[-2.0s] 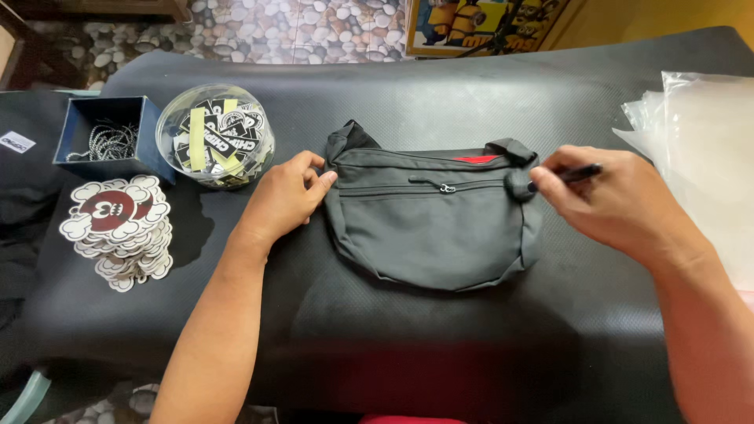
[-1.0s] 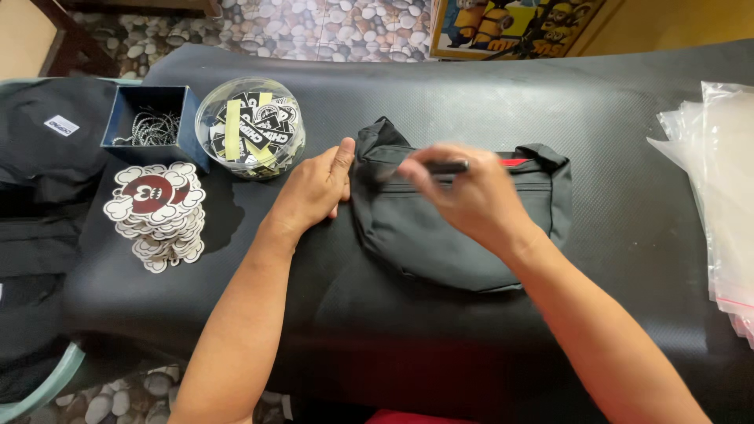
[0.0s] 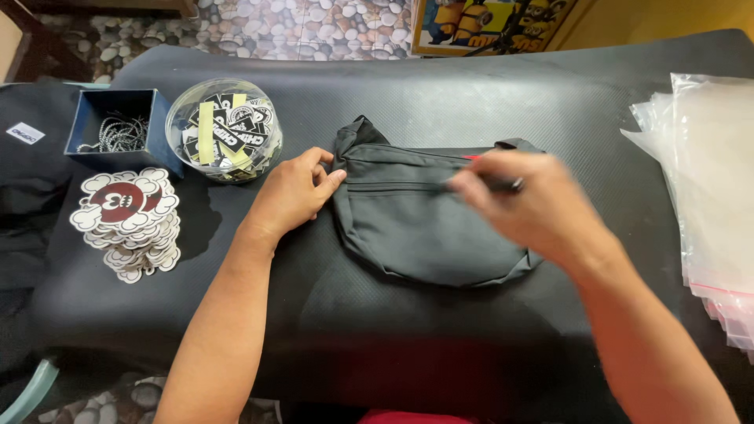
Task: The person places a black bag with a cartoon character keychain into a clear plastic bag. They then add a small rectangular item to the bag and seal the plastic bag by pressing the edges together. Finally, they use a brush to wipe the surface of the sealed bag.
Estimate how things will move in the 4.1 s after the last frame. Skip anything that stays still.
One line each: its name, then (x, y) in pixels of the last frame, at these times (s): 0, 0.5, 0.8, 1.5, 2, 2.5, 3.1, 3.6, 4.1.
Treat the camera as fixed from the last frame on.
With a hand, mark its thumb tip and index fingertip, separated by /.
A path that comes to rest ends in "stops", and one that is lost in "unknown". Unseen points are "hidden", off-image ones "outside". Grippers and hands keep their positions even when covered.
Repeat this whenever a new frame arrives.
black bag with skull tag: (437, 214) (437, 216) (438, 216) (440, 215) (471, 132) (447, 215) stops
black makeup brush: (485, 184) (537, 234) (546, 210) (585, 205) (680, 178) (653, 188) (438, 139) (585, 163) (526, 190)
left hand: (343, 175)/(335, 169) (342, 176)/(334, 169) (342, 177)/(334, 170) (342, 166)/(339, 147) (307, 164)/(304, 155) (310, 227)/(322, 221) (333, 185)/(332, 172) (343, 199)/(344, 185) (342, 195)/(342, 186)
right hand: (457, 183)/(460, 185) (534, 218)/(572, 237) (545, 185)/(555, 218) (534, 175)/(547, 176) (627, 161)/(627, 136) (619, 169)/(604, 180) (427, 140)/(428, 129) (594, 128)/(578, 154) (523, 171)/(524, 187)

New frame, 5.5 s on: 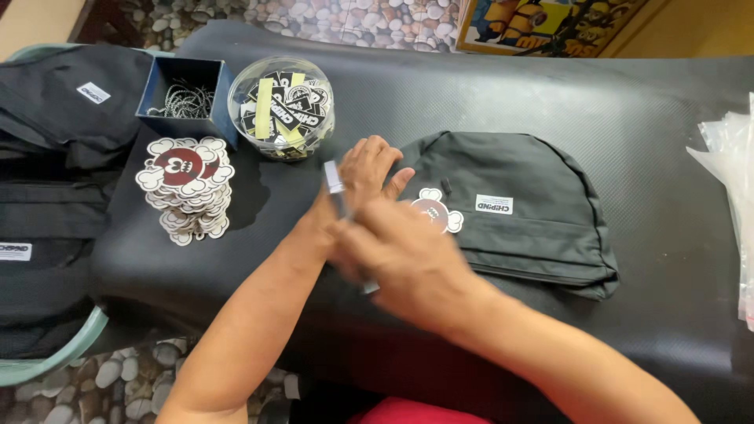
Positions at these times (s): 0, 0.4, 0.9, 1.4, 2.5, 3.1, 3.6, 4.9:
black bag with skull tag: (501, 214) (497, 213) (495, 213) (490, 212) (489, 297) (493, 297) stops
black makeup brush: (349, 224) (249, 219) (245, 234) stops
clear plastic zip bag: hidden hidden hidden hidden outside outside outside (640, 155)
left hand: (410, 170)/(394, 162) (415, 179)/(398, 166) (409, 176)/(391, 163) (398, 183)/(383, 173) (521, 185)/(514, 182) (487, 190)/(482, 175) (469, 176)/(461, 165) (490, 167)/(468, 168)
right hand: (347, 252)/(342, 239) (248, 253)/(243, 241) (245, 256)/(240, 229) (581, 200)/(600, 175) (736, 279)/outside (692, 312)/(753, 290) outside (543, 179)/(548, 177)

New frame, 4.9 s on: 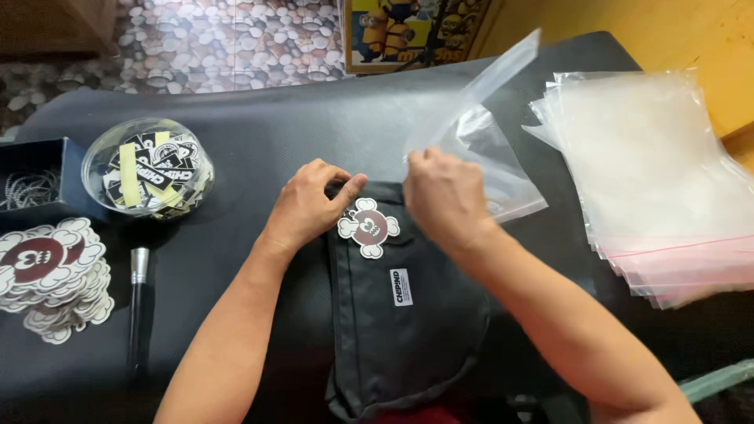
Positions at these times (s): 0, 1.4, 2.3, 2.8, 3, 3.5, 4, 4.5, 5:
black bag with skull tag: (404, 294) (480, 320) (532, 307) (530, 310) (530, 311) (524, 317) (493, 313) (484, 313) (434, 317)
clear plastic zip bag: (477, 141) (350, 165) (339, 202) (337, 199) (340, 199) (340, 180) (345, 173) (355, 167) (362, 163)
left hand: (363, 179)/(350, 184) (297, 168)/(298, 173) (377, 313)/(357, 283) (372, 282)/(363, 292) (384, 272)/(370, 270) (382, 235)/(373, 234) (394, 229)/(392, 216) (411, 212)/(400, 216) (403, 227)/(395, 236)
right hand: (415, 178)/(419, 175) (521, 262)/(506, 251) (566, 246)/(565, 228) (561, 246)/(568, 242) (565, 245)/(572, 235) (576, 255)/(578, 233) (518, 242)/(516, 224) (495, 234)/(494, 225) (492, 258)/(501, 231)

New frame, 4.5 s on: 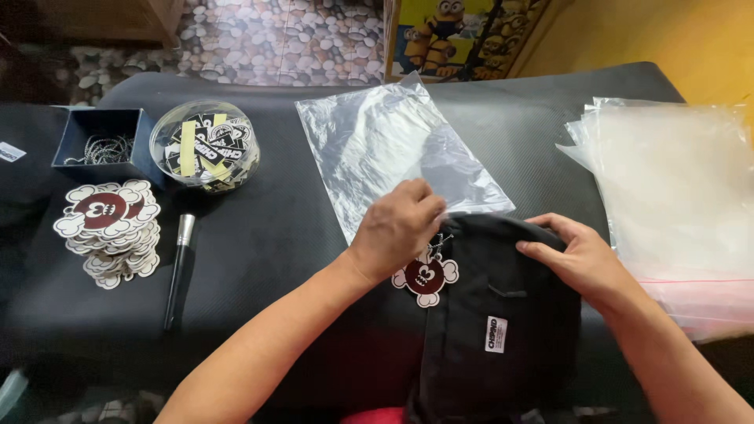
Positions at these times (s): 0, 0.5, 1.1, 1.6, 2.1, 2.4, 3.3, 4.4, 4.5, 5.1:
black bag with skull tag: (501, 320) (449, 321) (434, 315) (428, 311) (428, 313) (428, 313) (435, 294) (429, 278) stops
clear plastic zip bag: (395, 163) (400, 161) (397, 165) (409, 161) (404, 162) (405, 160) (401, 151) (385, 146) stops
left hand: (441, 212)/(430, 214) (431, 227)/(422, 234) (434, 231)/(424, 241) (404, 245)/(400, 246) (414, 239)/(420, 213) (406, 225)/(414, 223) (364, 235)/(345, 214) (348, 234)/(338, 218) (349, 232)/(339, 214) (337, 221)/(328, 206)
right hand: (520, 244)/(520, 236) (514, 269)/(526, 245) (498, 261)/(512, 256) (497, 250)/(508, 248) (482, 252)/(495, 231) (483, 286)/(499, 283) (503, 277)/(506, 260) (487, 275)/(489, 254) stops

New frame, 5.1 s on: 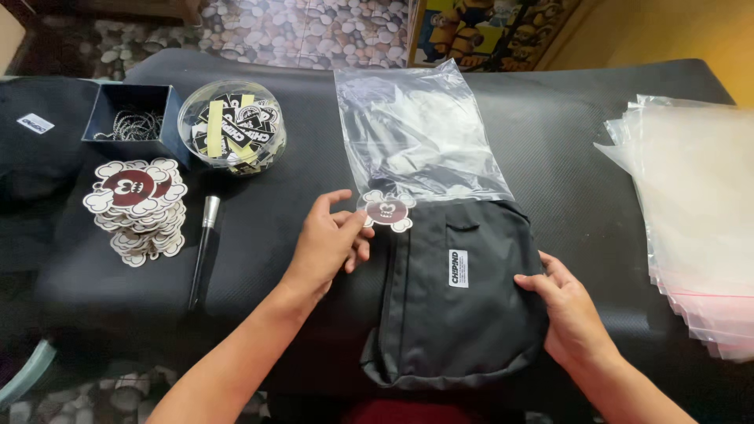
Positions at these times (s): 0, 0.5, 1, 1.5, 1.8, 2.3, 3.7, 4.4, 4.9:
black bag with skull tag: (457, 279) (452, 266) (440, 257) (433, 251) (431, 250) (435, 226) (442, 214) stops
clear plastic zip bag: (418, 139) (408, 138) (406, 138) (399, 139) (406, 140) (418, 145) (437, 164) stops
left hand: (363, 211)/(353, 195) (394, 229)/(371, 184) (404, 209)/(407, 188) (449, 189)/(452, 189) (461, 192)/(464, 191) (456, 205)/(461, 209) (370, 231)/(365, 206) (369, 230)/(365, 207) (379, 254)/(380, 218)
right hand: (518, 279)/(519, 252) (513, 263)/(514, 248) (504, 252)/(502, 233) (489, 244)/(489, 225) (486, 238)/(487, 220) (490, 231)/(495, 208) (504, 283)/(518, 255) (456, 298)/(456, 289) (463, 288)/(460, 279)

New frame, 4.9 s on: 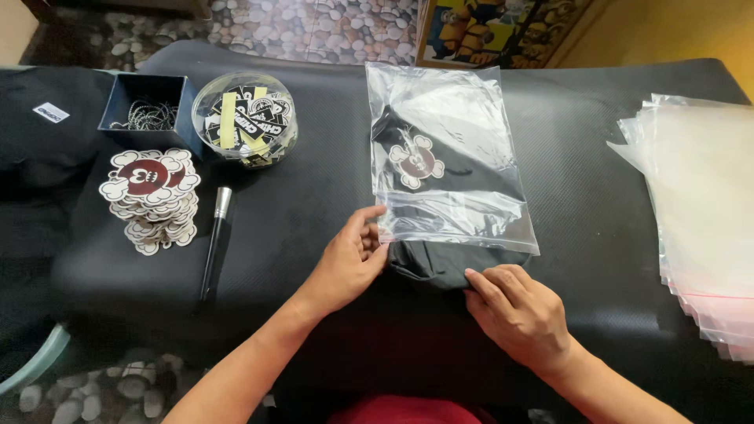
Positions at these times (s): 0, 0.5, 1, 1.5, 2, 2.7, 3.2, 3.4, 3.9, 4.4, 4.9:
black bag with skull tag: (450, 203) (452, 201) (453, 190) (455, 186) (447, 175) (441, 165) (446, 171) (445, 171) (443, 184) (440, 184) (437, 187)
clear plastic zip bag: (448, 159) (448, 158) (446, 154) (450, 153) (443, 154) (441, 160) (446, 171) (445, 171) (445, 185) (441, 189) (437, 189)
left hand: (388, 247)/(389, 212) (388, 243)/(389, 214) (391, 244)/(389, 217) (391, 248)/(398, 228) (382, 249)/(386, 228) (383, 251)/(388, 230) (392, 257)/(391, 246) (388, 254)/(389, 249) (399, 214)/(387, 196) (417, 129)/(399, 102) (377, 127)/(354, 108)
right hand: (472, 283)/(469, 273) (470, 278)/(446, 271) (476, 266)/(459, 252) (457, 260)/(442, 248) (467, 256)/(473, 218) (485, 226)/(489, 213) (490, 241)/(496, 232) (502, 241)/(499, 227) (509, 199)/(509, 172) (475, 149)/(479, 131) (492, 144)/(505, 130)

